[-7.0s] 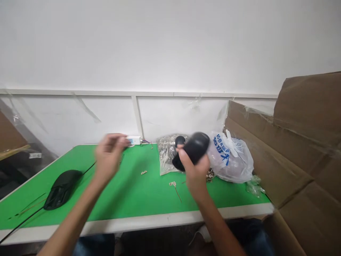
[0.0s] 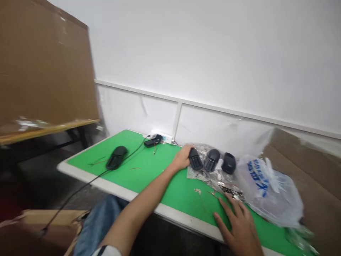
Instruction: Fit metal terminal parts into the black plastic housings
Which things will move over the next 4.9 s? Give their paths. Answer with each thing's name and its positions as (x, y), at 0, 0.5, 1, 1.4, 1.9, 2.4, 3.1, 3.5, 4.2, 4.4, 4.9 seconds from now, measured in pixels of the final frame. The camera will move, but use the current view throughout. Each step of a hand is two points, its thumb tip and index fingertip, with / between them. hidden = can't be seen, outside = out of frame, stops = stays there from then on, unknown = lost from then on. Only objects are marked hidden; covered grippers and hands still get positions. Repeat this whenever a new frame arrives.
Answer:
black plastic mouse housing: (195, 159) (195, 161) (195, 159) (195, 158) (195, 158) (194, 156) (192, 157) (195, 152) (202, 144) stops
small metal terminal plate: (196, 190) (196, 190) (196, 190) (196, 190) (197, 188) (202, 161) (199, 159) (199, 158) (206, 152) (207, 151) (205, 153)
metal terminal with red wire: hidden hidden hidden (220, 206) (223, 204) (227, 201) hidden hidden hidden hidden hidden
left hand: (191, 158)/(195, 148) (191, 160)/(194, 150) (191, 157)/(194, 148) (191, 156)/(195, 147) (191, 156)/(195, 148) (190, 155)/(193, 147) (190, 155)/(191, 147) (189, 149)/(188, 140) (201, 148)/(198, 151) (201, 150)/(199, 149) (204, 156)/(199, 149)

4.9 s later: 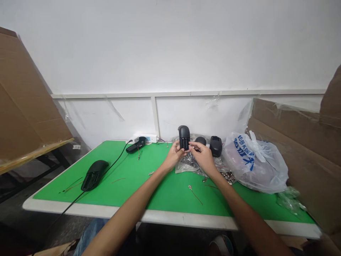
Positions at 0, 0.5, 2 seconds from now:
right hand: (190, 146)/(188, 143) (188, 149)/(189, 149) (189, 146)/(193, 149)

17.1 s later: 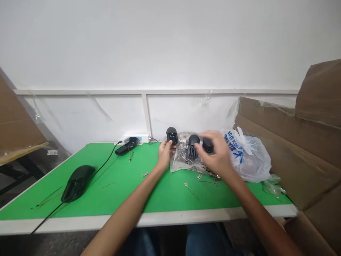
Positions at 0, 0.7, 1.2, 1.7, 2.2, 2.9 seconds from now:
black plastic mouse housing: (172, 136) (175, 138) (174, 139) (176, 139) stops
right hand: (194, 148)/(192, 138) (178, 148)/(176, 146) (177, 151)/(174, 150) (176, 146)/(176, 145) (177, 146)/(175, 146) (181, 144)/(178, 144)

